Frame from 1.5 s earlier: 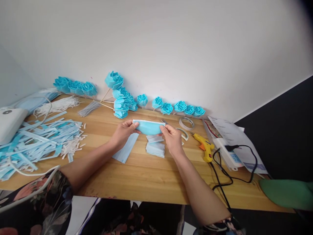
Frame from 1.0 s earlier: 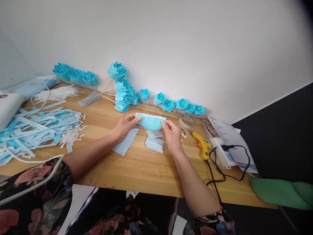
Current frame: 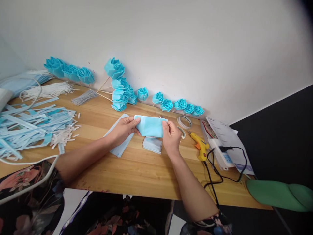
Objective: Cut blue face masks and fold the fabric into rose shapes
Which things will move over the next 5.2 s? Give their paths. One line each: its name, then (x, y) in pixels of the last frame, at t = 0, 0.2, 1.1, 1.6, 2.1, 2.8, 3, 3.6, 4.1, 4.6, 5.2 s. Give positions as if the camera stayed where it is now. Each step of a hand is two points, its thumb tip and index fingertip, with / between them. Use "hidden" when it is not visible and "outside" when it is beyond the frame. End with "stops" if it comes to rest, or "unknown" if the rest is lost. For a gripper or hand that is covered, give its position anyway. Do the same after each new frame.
left hand: (142, 119)/(142, 125) (143, 120)/(142, 128) (142, 121)/(142, 122) (141, 120)/(140, 122) (140, 118)/(139, 124) (141, 117)/(141, 121) (141, 119)/(140, 122) (146, 125)/(147, 128) (143, 121)/(141, 125) stops
right hand: (164, 121)/(165, 131) (162, 122)/(163, 131) (164, 122)/(161, 123) (161, 122)/(160, 128) (164, 122)/(167, 133) (163, 122)/(167, 133) (164, 122)/(167, 133) (157, 126)/(161, 135) (161, 124)/(164, 134) (165, 123)/(167, 133) (164, 123)/(168, 133)

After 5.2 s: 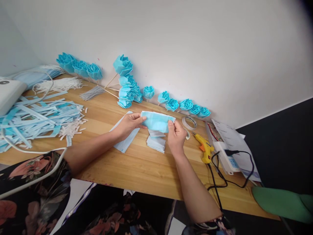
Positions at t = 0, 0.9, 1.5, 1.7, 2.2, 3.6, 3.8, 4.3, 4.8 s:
right hand: (170, 121)/(173, 132) (169, 122)/(173, 133) (168, 122)/(168, 132) (169, 122)/(169, 132) (167, 122)/(170, 132) (164, 123)/(166, 131) (164, 123)/(165, 131) (169, 122)/(172, 132) (163, 123)/(164, 131)

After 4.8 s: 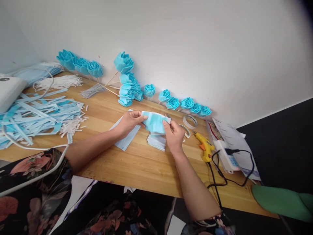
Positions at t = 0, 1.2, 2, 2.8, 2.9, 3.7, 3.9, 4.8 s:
blue face mask fabric: (156, 122) (155, 129) (157, 121) (156, 121) (156, 121) (156, 126) (156, 120) (155, 126)
left hand: (150, 117)/(146, 121) (154, 125)/(150, 128) (149, 116)/(148, 118) (147, 114)/(145, 118) (147, 114)/(145, 117) (151, 120)/(150, 123) (147, 113)/(144, 117) (151, 122)/(151, 124)

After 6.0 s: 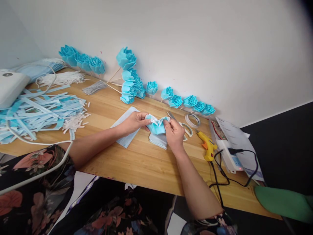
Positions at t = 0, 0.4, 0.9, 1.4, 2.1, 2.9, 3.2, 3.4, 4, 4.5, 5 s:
blue face mask fabric: (157, 126) (159, 119) stops
left hand: (156, 121)/(153, 124) (152, 113)/(150, 115) (152, 114)/(152, 118) (152, 113)/(150, 117) (151, 112)/(152, 115) (151, 112)/(149, 116) (150, 111)/(149, 116) (151, 111)/(149, 116) (153, 114)/(152, 119) stops
right hand: (165, 120)/(164, 126) (170, 118)/(172, 128) (170, 118)/(172, 128) (170, 118)/(169, 127) (170, 118)/(172, 128) (171, 118)/(172, 128) (171, 118)/(172, 128) (170, 119)/(172, 129) (167, 119)/(168, 128) (171, 118)/(172, 128) (168, 119)/(170, 129)

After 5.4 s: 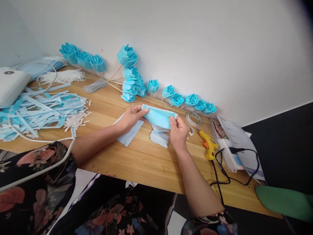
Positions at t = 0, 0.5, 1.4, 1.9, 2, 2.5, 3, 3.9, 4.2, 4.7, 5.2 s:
right hand: (171, 117)/(173, 127) (171, 117)/(173, 127) (172, 116)/(174, 127) (168, 118)/(170, 127) (166, 119)/(166, 126) (170, 117)/(171, 127) (173, 116)/(174, 127) (172, 116)/(174, 127) (170, 117)/(173, 127) (166, 118)/(167, 127) (172, 116)/(175, 127)

